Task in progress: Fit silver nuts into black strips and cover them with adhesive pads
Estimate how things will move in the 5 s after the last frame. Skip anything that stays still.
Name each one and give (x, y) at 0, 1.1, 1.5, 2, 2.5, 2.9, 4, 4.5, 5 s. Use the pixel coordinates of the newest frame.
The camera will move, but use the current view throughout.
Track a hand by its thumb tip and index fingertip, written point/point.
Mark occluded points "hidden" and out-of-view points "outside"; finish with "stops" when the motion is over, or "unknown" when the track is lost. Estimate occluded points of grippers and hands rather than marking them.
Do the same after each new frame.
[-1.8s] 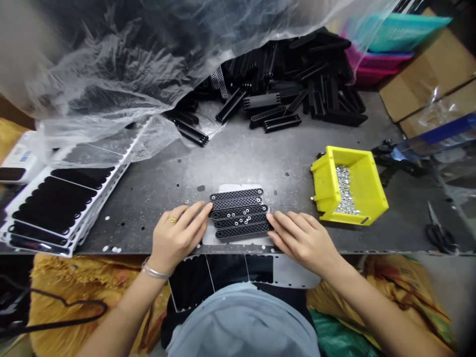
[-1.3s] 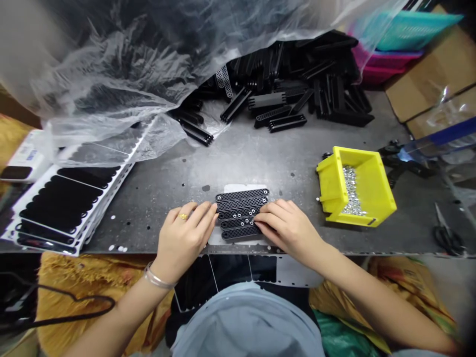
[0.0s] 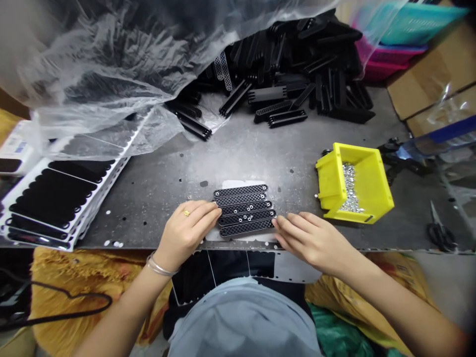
white backing sheet of black pads: (248, 268) (248, 268) (248, 268) (248, 268) (248, 268) (248, 268) (248, 268) (248, 268) (257, 277)
small bunch of silver nuts: (246, 213) (246, 213) (246, 213) (246, 213) (246, 213) (246, 213) (246, 213) (376, 204) hidden
left hand: (216, 219)/(224, 213) (215, 222)/(222, 216) (217, 235)/(220, 209) (228, 232)/(218, 196) (229, 233)/(227, 203) (225, 231)/(227, 203) (251, 248)/(236, 206) (320, 277)/(338, 247) (273, 280)/(277, 260)
right hand: (279, 235)/(274, 228) (225, 237)/(221, 227) (234, 216)/(234, 211) (225, 249)/(221, 236) (233, 244)/(227, 231) (228, 249)/(222, 233) (294, 204)/(285, 190) (380, 197)/(356, 170) (308, 276)/(290, 273)

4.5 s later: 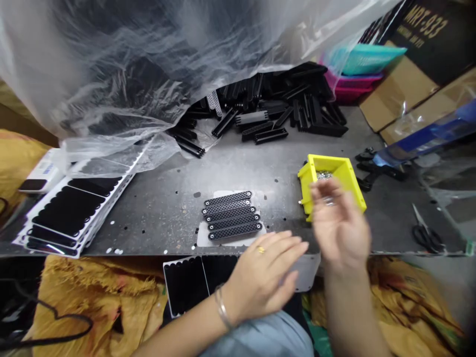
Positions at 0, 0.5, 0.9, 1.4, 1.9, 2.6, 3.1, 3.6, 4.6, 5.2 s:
white backing sheet of black pads: (232, 276) (246, 283) (250, 274) (232, 264) (238, 261) (238, 261) (242, 265) (239, 262) (239, 262) (248, 269)
black adhesive pad: hidden hidden (259, 282) (243, 256) (231, 235) (232, 232) stops
black adhesive pad: hidden hidden hidden hidden hidden hidden (248, 259) (240, 239) (229, 223) (233, 224)
left hand: (294, 272)/(307, 242) (257, 280)/(260, 261) (253, 262)/(259, 266) (252, 252)/(256, 246) (205, 236)/(210, 240) (207, 234)/(206, 240) (239, 251)/(249, 242) (218, 245)/(220, 237) (208, 226)/(207, 232) (227, 263)/(235, 262)
right hand: (338, 196)/(319, 175) (288, 274)/(272, 273) (272, 274)/(267, 267) (292, 261)/(290, 250) (215, 242)/(215, 240) (255, 229)/(250, 229) (255, 255)/(249, 242) (245, 234)/(231, 223) (250, 220)/(244, 219) (245, 260)/(240, 246)

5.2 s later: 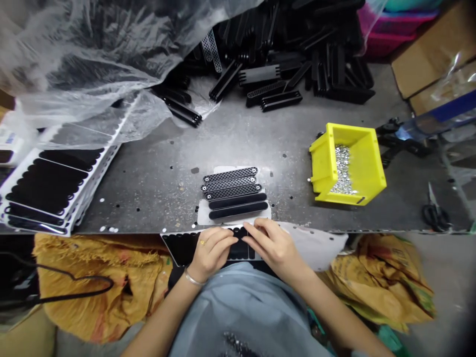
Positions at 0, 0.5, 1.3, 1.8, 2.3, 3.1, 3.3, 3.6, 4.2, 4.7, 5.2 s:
white backing sheet of black pads: (250, 247) (246, 245) (251, 244) (251, 244) (251, 244) (263, 236) (250, 239) (250, 239) (250, 239) (250, 239) (261, 242)
black adhesive pad: (240, 241) (268, 216) (227, 195) stops
black adhesive pad: hidden hidden hidden hidden hidden (274, 254) (249, 200) (223, 190) (226, 187) stops
left hand: (228, 241)/(237, 241) (222, 234)/(227, 232) (206, 197)/(205, 205) (211, 213)/(214, 207) (221, 224)/(228, 207) (229, 235)/(233, 234) (208, 212)/(209, 209) (196, 188)/(202, 189) (200, 187)/(201, 194) (209, 224)/(208, 225) (220, 236)/(224, 247)
right hand: (247, 240)/(242, 226) (258, 218)/(252, 205) (242, 193)/(237, 189) (271, 196)/(263, 189) (256, 236)/(250, 232) (267, 283)/(273, 256) (239, 202)/(228, 190) (207, 193)/(206, 193) (246, 181)/(242, 181) (259, 220)/(249, 215) (235, 254)/(223, 241)

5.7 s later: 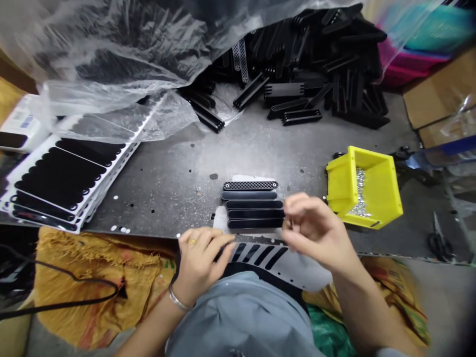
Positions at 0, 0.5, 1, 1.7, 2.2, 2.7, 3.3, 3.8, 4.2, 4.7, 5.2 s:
white backing sheet of black pads: (260, 256) (260, 257) (260, 257) (260, 257) (260, 257) (260, 257) (257, 258) (252, 249) stops
black adhesive pad: (286, 220) (247, 190) (242, 184) (246, 184) (259, 184) hidden hidden hidden hidden hidden hidden
black adhesive pad: hidden hidden hidden hidden hidden hidden (276, 258) (320, 264) (251, 223) stops
left hand: (227, 240)/(231, 240) (224, 185)/(225, 188) (217, 185)/(222, 183) (224, 183)/(224, 186) (256, 226)/(248, 172) (268, 247)/(244, 185) (273, 257)/(276, 253) (261, 244)/(266, 235) (221, 224)/(224, 224) (225, 221)/(224, 230) (225, 219)/(221, 227)
right hand: (284, 234)/(286, 219) (242, 192)/(230, 185) (243, 189)/(236, 189) (270, 182)/(265, 182) (308, 194)/(299, 188) (243, 230)/(253, 169) (297, 258)/(284, 257) (325, 259)/(323, 252) (243, 232)/(237, 228) (263, 231)/(256, 224) (277, 223)/(272, 227)

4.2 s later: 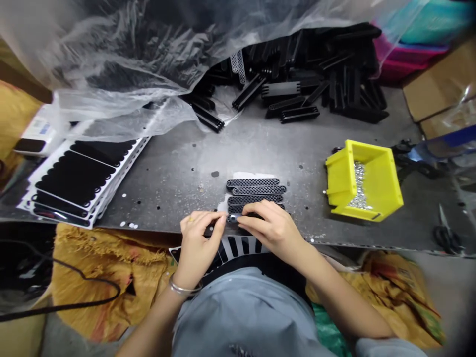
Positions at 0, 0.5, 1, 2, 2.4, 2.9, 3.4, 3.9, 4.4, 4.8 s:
white backing sheet of black pads: (249, 247) (249, 247) (249, 247) (267, 264) (266, 253) (266, 253) (266, 253) (272, 251) (264, 245) (264, 245)
black adhesive pad: hidden hidden hidden (304, 269) (246, 211) (250, 210) stops
black adhesive pad: hidden hidden hidden hidden hidden hidden hidden (299, 228) (244, 200) (245, 200)
left hand: (222, 218)/(225, 219) (226, 216)/(225, 224) (226, 214)/(222, 222) (247, 242)/(261, 235) (222, 209)/(226, 209) (229, 208)/(227, 214) (232, 222)/(234, 223) (248, 247)/(261, 248) (224, 197)/(227, 201) (226, 195)/(228, 203)
right hand: (243, 225)/(237, 221) (263, 224)/(255, 217) (276, 216)/(271, 220) (309, 255)/(308, 252) (240, 215)/(236, 213) (266, 211)/(260, 206) (281, 233)/(273, 227) (294, 233)/(290, 221) (239, 203)/(234, 205) (241, 204)/(235, 205)

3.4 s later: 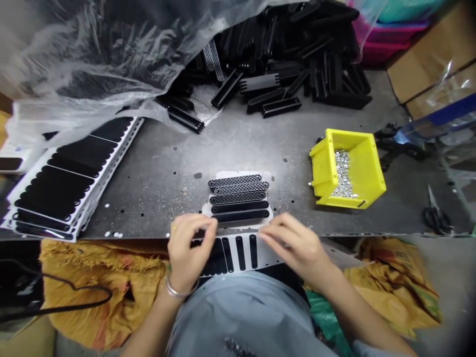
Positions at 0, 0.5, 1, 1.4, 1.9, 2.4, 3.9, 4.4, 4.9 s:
white backing sheet of black pads: (257, 251) (257, 249) (243, 244) stops
black adhesive pad: hidden (275, 224) (226, 200) (227, 201) (233, 198) stops
left hand: (214, 224)/(216, 225) (234, 247)/(245, 246) (206, 198)/(211, 203) (208, 197)/(211, 204) (212, 197)/(211, 204) (206, 204)/(208, 203) (206, 199)/(209, 198) (213, 189)/(216, 194) (214, 189)/(215, 195)
right hand: (263, 230)/(256, 225) (271, 230)/(268, 217) (219, 204)/(216, 206) (220, 205)/(216, 206) (251, 199)/(245, 195) (258, 234)/(247, 226) (233, 192)/(222, 182) (225, 194)/(220, 197) (224, 193)/(220, 197)

